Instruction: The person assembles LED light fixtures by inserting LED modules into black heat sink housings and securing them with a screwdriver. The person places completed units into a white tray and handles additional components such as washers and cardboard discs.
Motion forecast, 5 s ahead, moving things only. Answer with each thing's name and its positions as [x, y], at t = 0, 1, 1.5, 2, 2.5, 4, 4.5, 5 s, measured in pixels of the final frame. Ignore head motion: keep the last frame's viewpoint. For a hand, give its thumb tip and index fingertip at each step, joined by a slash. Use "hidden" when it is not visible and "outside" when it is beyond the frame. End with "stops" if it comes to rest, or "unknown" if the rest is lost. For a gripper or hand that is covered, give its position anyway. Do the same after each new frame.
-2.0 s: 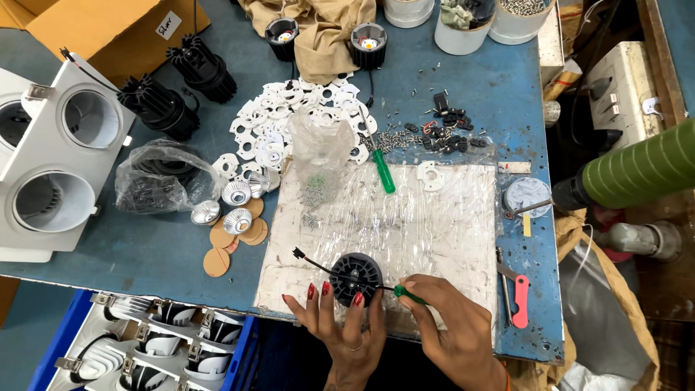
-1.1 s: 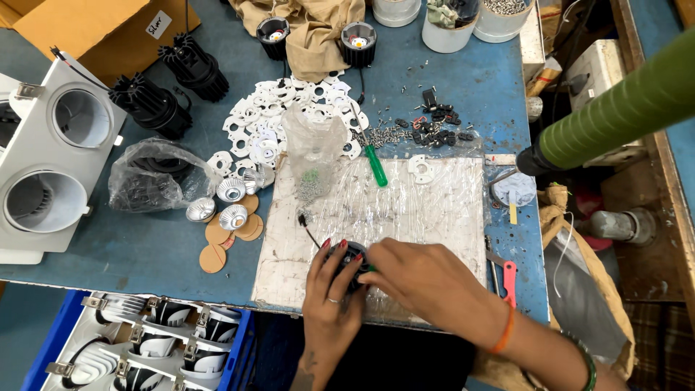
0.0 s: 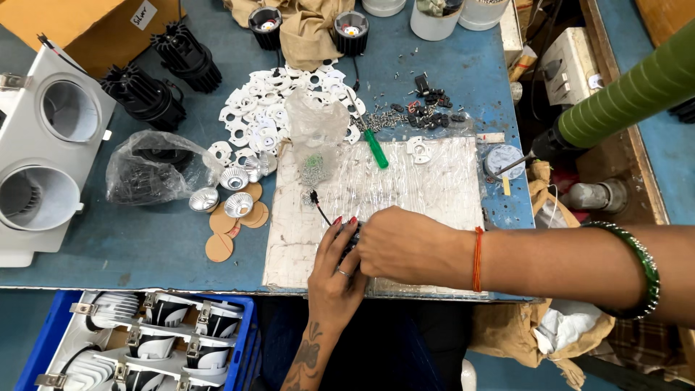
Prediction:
right hand: [386, 262]/[404, 262] [363, 260]/[369, 253] [385, 259]/[392, 254] [384, 275]/[406, 266] [377, 255]/[379, 247] [377, 256]/[361, 235] [396, 268]/[397, 254] [391, 272]/[391, 255]

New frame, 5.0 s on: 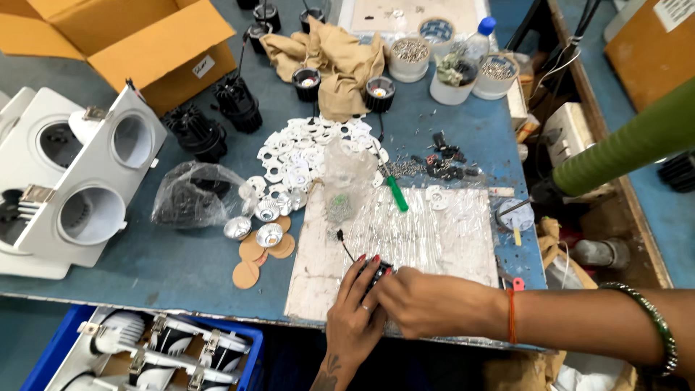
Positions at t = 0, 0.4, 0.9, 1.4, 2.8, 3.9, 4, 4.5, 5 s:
left hand: [380, 302]/[386, 275] [387, 301]/[386, 279] [383, 303]/[385, 279] [382, 301]/[383, 278] [384, 299]/[385, 279] [385, 301]/[387, 279] [388, 303]/[387, 278] [392, 299]/[391, 275] [365, 319]/[330, 256]
right hand: [416, 307]/[416, 290] [401, 299]/[409, 297] [399, 297]/[413, 290] [391, 295]/[398, 287] [385, 297]/[389, 297] [398, 305]/[412, 295] [401, 308]/[414, 301] [417, 295]/[419, 291] [433, 278]/[425, 275]

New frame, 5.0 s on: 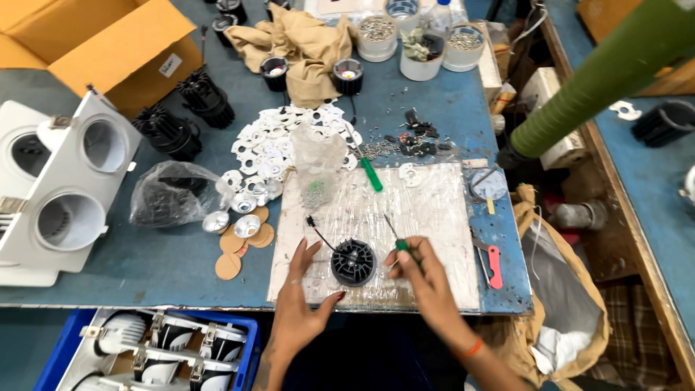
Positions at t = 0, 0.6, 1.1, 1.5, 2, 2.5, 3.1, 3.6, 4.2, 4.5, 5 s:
green-handled screwdriver: [400, 243] [407, 247] [406, 244] [393, 230] [373, 236] [369, 241] [369, 241] [366, 242] [378, 240] stops
left hand: [341, 297]/[301, 240] [368, 288]/[313, 236] [365, 305]/[314, 253] [356, 288]/[338, 235] [352, 282]/[353, 248] [360, 279]/[350, 248] [364, 278]/[353, 252] [334, 282]/[320, 252] [302, 221]/[302, 219] [297, 218]/[297, 215] [305, 222]/[302, 220]
right hand: [401, 251]/[394, 250] [410, 257]/[400, 252] [408, 248]/[399, 243] [397, 239]/[399, 233] [380, 260]/[380, 239] [362, 273]/[360, 260] [359, 209]/[353, 220] [367, 224]/[369, 209] [390, 247]/[393, 232] stops

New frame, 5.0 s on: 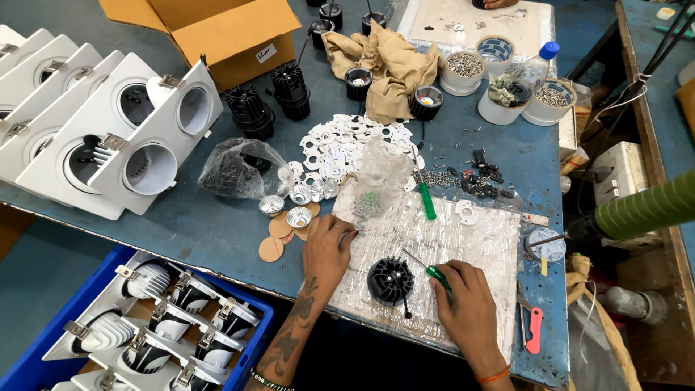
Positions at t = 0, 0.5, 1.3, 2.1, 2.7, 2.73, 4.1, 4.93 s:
green-handled screwdriver: [430, 270] [452, 271] [423, 340] [429, 342] [434, 342] [435, 341] [460, 317] [455, 303]
left hand: [353, 233]/[350, 230] [336, 233]/[335, 232] [384, 328]/[372, 314] [382, 329]/[374, 316] [395, 325]/[392, 313] [396, 324]/[392, 312] [407, 314]/[396, 299] [401, 283]/[405, 268]
right hand: [434, 282]/[439, 267] [453, 276]/[457, 266] [443, 366]/[423, 342] [440, 367]/[415, 337] [448, 354]/[432, 330] [448, 353]/[433, 330] [463, 323]/[458, 305] [414, 306]/[415, 296]

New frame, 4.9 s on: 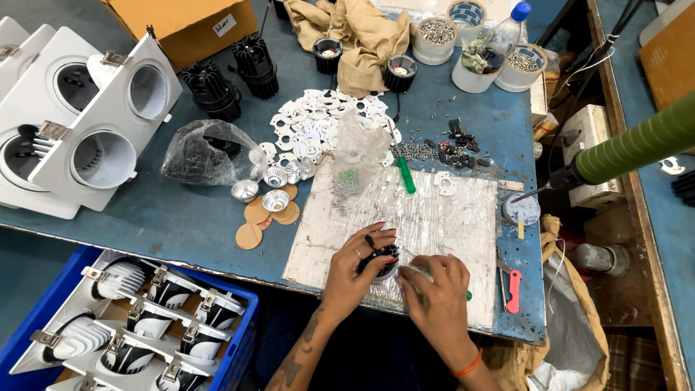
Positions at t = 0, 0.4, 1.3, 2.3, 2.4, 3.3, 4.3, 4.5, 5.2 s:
green-handled screwdriver: [443, 277] [443, 277] [443, 277] [443, 277] [443, 277] [443, 277] [432, 272] [439, 267] [457, 301]
left hand: [388, 259]/[391, 244] [387, 259]/[392, 245] [387, 258]/[391, 245] [389, 259]/[392, 251] [389, 260]/[392, 251] [393, 261]/[386, 238] [401, 293]/[402, 289] stops
right hand: [401, 281]/[402, 271] [396, 281]/[398, 273] [409, 281]/[404, 271] [394, 279]/[396, 272] [396, 280]/[396, 272] [415, 281]/[414, 270] [434, 284]/[439, 261] [439, 276]/[442, 260] [465, 316]/[437, 287]

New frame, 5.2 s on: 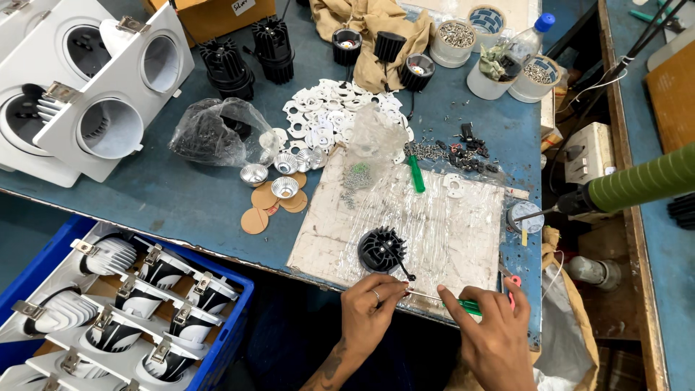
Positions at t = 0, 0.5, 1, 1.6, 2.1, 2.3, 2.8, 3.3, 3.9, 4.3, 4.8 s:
green-handled screwdriver: [459, 303] [459, 302] [458, 302] [447, 288] [429, 274] [422, 273] [448, 262] [446, 262] [440, 254] stops
left hand: [402, 290]/[405, 282] [400, 292]/[404, 286] [403, 292]/[404, 285] [401, 282]/[375, 253] [396, 269]/[376, 237] [396, 270]/[377, 235] [398, 272]/[380, 236] [394, 272]/[380, 236] [393, 273]/[381, 236] [395, 270]/[382, 237] [396, 268]/[383, 238]
right hand: [468, 318]/[442, 288] [470, 318]/[442, 288] [468, 320]/[441, 288] [466, 312]/[435, 274] [439, 294]/[421, 261] [432, 292]/[419, 260] [427, 284]/[420, 264] stops

